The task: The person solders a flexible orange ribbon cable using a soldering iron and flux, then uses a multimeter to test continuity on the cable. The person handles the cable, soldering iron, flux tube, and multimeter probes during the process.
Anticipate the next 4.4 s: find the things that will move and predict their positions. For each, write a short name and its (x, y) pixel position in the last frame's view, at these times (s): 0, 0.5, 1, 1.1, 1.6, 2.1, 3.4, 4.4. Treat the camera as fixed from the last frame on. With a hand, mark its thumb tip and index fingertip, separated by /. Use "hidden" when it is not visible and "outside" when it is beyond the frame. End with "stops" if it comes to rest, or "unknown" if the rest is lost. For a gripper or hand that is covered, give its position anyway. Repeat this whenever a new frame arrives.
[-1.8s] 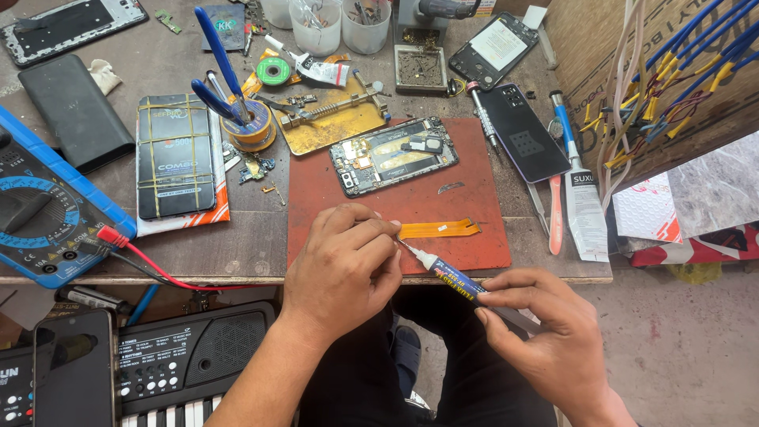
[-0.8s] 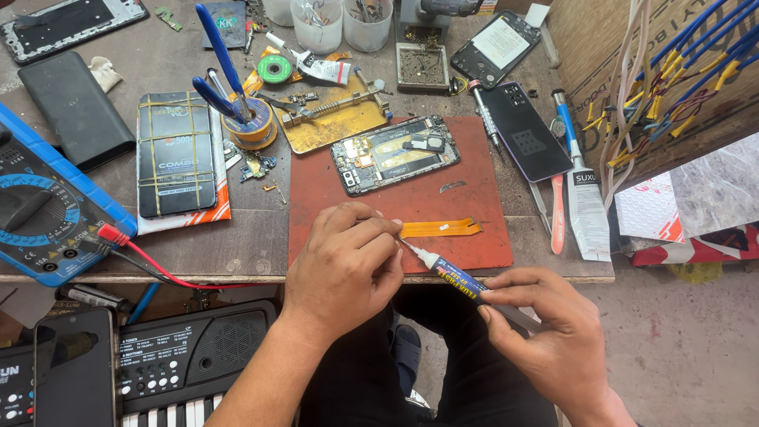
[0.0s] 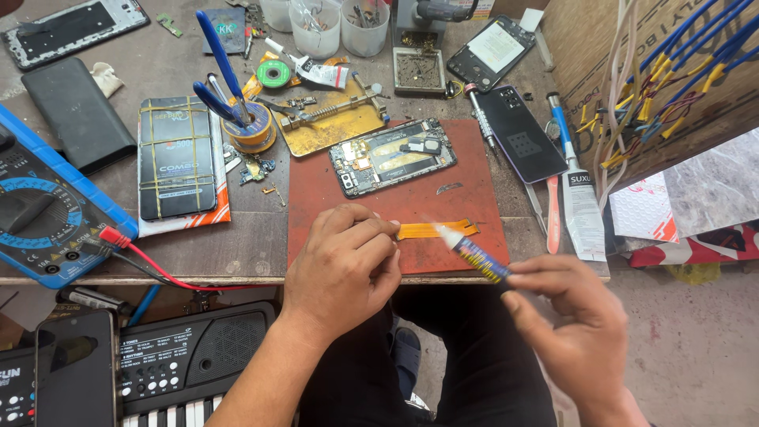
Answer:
flux paste syringe: (482, 261) (504, 151) (499, 160) stops
soldering iron: (444, 11) (444, 11) (444, 11) (444, 11) (445, 3) (518, 246) (490, 259) (486, 258)
right hand: (512, 297)/(516, 277) (524, 180)/(514, 169) (500, 178)/(504, 152) (480, 150)/(492, 113) (421, 6)/outside (492, 230)/(485, 190) (451, 249)/(456, 211) (444, 250)/(452, 213)

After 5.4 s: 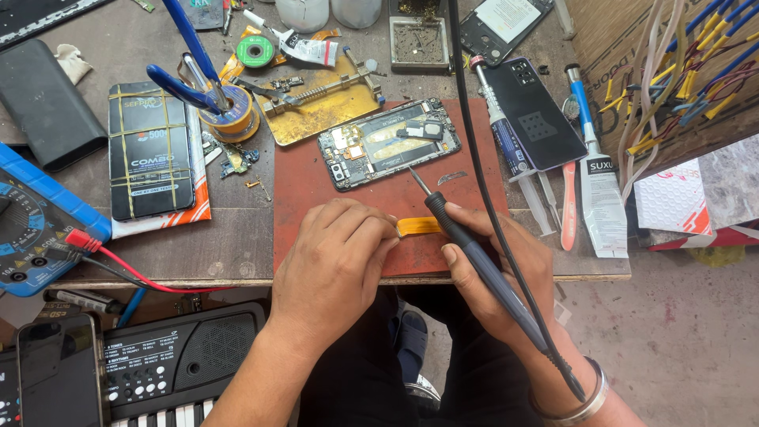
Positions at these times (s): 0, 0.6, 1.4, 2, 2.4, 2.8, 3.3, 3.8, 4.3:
soldering iron: (489, 270) (488, 271) (522, 313) stops
orange ribbon cable: (425, 225) (424, 225) (441, 224) stops
right hand: (446, 248)/(455, 206) (448, 250)/(456, 208) (466, 291)/(465, 263) stops

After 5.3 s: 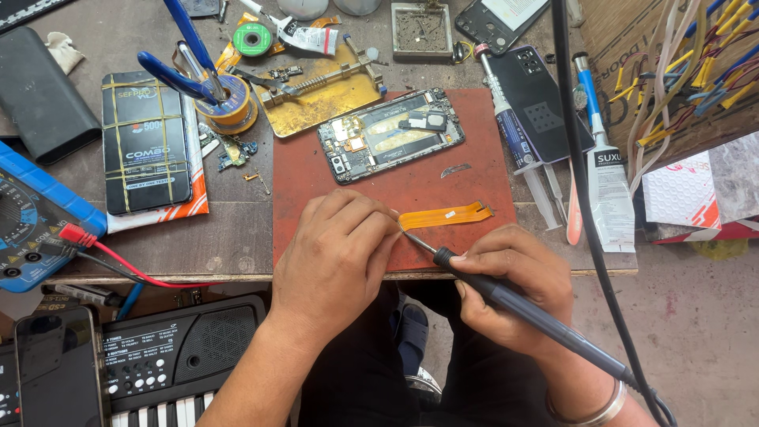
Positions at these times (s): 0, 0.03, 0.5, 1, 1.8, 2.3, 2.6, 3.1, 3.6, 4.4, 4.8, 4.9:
soldering iron: (522, 308) (522, 308) (521, 308) (522, 308) (533, 303) (527, 288) (502, 282) (502, 282) (502, 283) (529, 304) stops
orange ribbon cable: (444, 217) (443, 217) (443, 217) (444, 217) (444, 216) (444, 217) (427, 223) (426, 223) (427, 224) (443, 224) stops
right hand: (463, 282)/(460, 259) (463, 282)/(460, 259) (462, 283)/(461, 258) (462, 282)/(462, 257) (469, 275)/(472, 250) (470, 264)/(482, 226) (448, 263)/(465, 217) (448, 260)/(463, 218) (448, 262)/(462, 219) (458, 272)/(470, 249) (454, 273)/(460, 252) (454, 272)/(458, 252)

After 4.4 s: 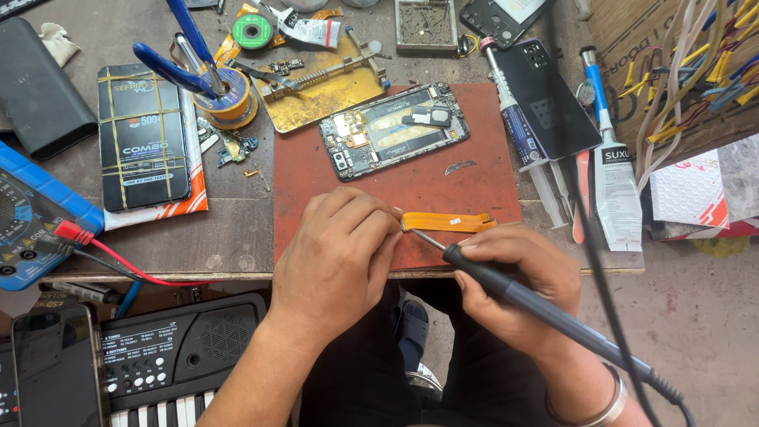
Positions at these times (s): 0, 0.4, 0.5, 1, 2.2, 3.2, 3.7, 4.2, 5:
soldering iron: (534, 304) (532, 304) (532, 304) (529, 302) (527, 303) (527, 303) (529, 304) (534, 271) (506, 280)
orange ribbon cable: (447, 222) (447, 222) (447, 222) (447, 222) (448, 222) (448, 222) (448, 221) (446, 221) (429, 221)
right hand: (462, 271)/(474, 248) (457, 272)/(464, 251) (458, 271)/(462, 251) (454, 269)/(458, 251) (455, 272)/(453, 255) (456, 272)/(454, 255) (457, 272)/(456, 255) (480, 243)/(491, 210) (461, 241)/(467, 219)

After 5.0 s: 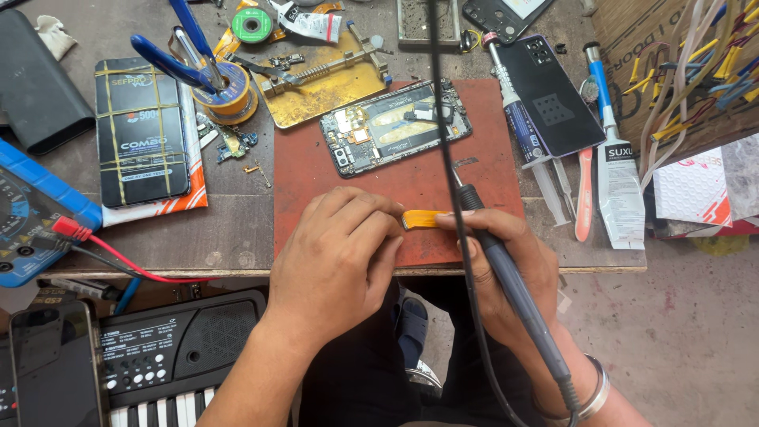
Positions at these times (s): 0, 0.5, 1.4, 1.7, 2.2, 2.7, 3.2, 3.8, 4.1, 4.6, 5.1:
soldering iron: (508, 279) (589, 307) outside outside outside stops
orange ribbon cable: (429, 218) (442, 217) (448, 217) (447, 217) (443, 216) (436, 212) (436, 212) (437, 215) (418, 212) stops
small metal blade: (465, 163) (465, 163) (465, 163) (465, 163) (465, 163) (436, 161) hidden hidden hidden hidden hidden
left hand: (395, 241)/(392, 234) (394, 235)/(391, 229) (395, 232)/(389, 228) (393, 233)/(387, 229) (388, 233)/(384, 227) (382, 230)/(378, 224) (381, 231)/(378, 225) (386, 234)/(383, 228) (389, 234)/(385, 228) stops
right hand: (461, 239)/(468, 217) (515, 229)/(507, 197) outside outside (453, 141)/(449, 126) (437, 153)/(438, 144) (435, 159)/(442, 148) (440, 173)/(450, 160) (430, 239)/(431, 220) (421, 234)/(418, 218) (420, 232)/(417, 217)

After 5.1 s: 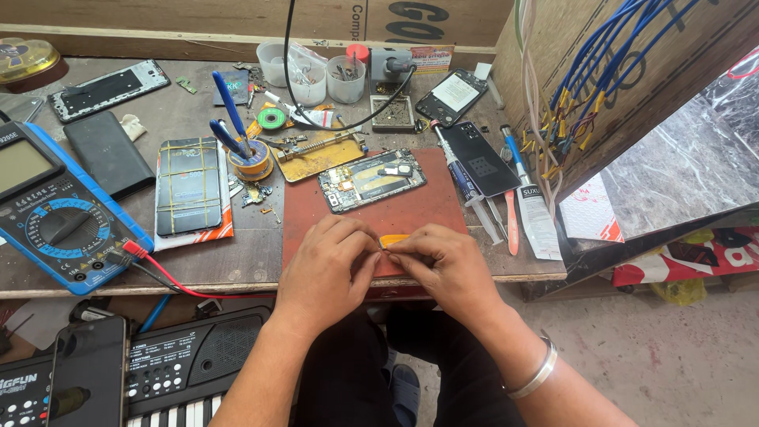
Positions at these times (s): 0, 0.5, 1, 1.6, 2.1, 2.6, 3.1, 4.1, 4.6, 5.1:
orange ribbon cable: (394, 240) (393, 240) (393, 240) (390, 241) (387, 242) (390, 241) (382, 242) stops
small copper wire spool: hidden hidden hidden hidden hidden hidden hidden (261, 205) (244, 221) (244, 221)
left hand: (375, 259)/(370, 253) (375, 259)/(370, 253) (375, 259)/(370, 254) (372, 256)/(365, 253) (369, 253)/(363, 250) (365, 246)/(360, 238) (322, 226)/(320, 216) (259, 208)/(254, 191) (367, 249)/(366, 225) (364, 246)/(364, 236)
right hand: (397, 258)/(394, 246) (396, 260)/(394, 247) (397, 259)/(394, 247) (395, 259)/(392, 249) (396, 259)/(393, 252) (409, 246)/(408, 236) (398, 248)/(399, 240) (389, 250)/(390, 242) stops

